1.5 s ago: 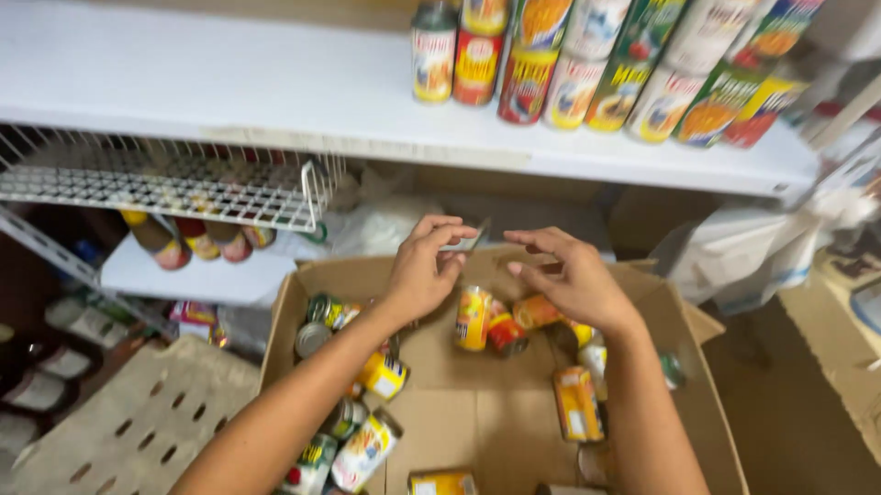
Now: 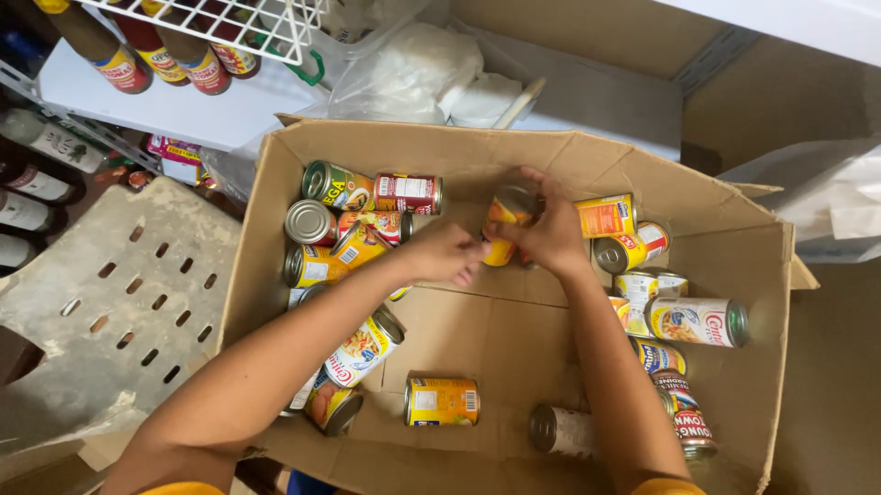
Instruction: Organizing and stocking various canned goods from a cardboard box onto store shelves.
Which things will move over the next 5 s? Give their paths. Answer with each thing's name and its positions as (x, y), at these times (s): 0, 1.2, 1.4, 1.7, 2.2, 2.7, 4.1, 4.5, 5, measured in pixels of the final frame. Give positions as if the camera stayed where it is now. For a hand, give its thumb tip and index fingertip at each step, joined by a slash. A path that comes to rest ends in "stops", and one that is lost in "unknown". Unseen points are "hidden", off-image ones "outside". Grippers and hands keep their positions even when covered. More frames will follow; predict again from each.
blue and yellow Argentina meat loaf can: (507, 224) (523, 192) (560, 151) outside outside outside outside outside outside
left hand: (485, 253)/(475, 260) (516, 228)/(513, 172) (548, 196)/(544, 129) (634, 42)/outside outside outside outside outside outside
right hand: (492, 228)/(522, 171) (535, 225)/(524, 182) (571, 197)/(566, 127) (632, 39)/outside outside outside outside outside outside

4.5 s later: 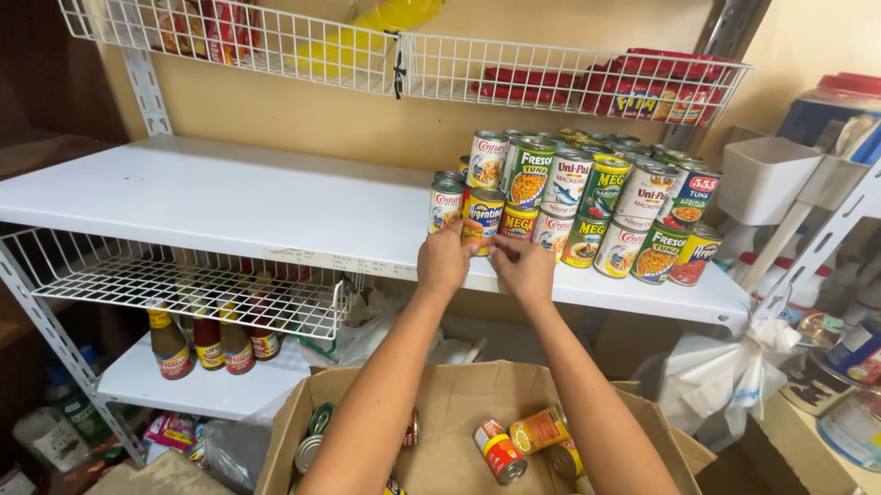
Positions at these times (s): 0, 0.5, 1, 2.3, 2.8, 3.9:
orange labelled can: outside outside outside outside (552, 418) (552, 418)
yellow can with barcode: outside outside outside (403, 482) (395, 483) (395, 483)
yellow and red Argentina can: (384, 491) (384, 491) hidden hidden (467, 457) (456, 461)
left hand: (481, 243)/(467, 229) (478, 245)/(460, 218) (531, 428)/(545, 406) (493, 494)/(502, 478) outside outside/(499, 468)
right hand: (491, 250)/(498, 237) (497, 254)/(500, 239) (611, 441)/(612, 431) outside/(606, 490) (567, 452)/(561, 404) outside/(679, 459)

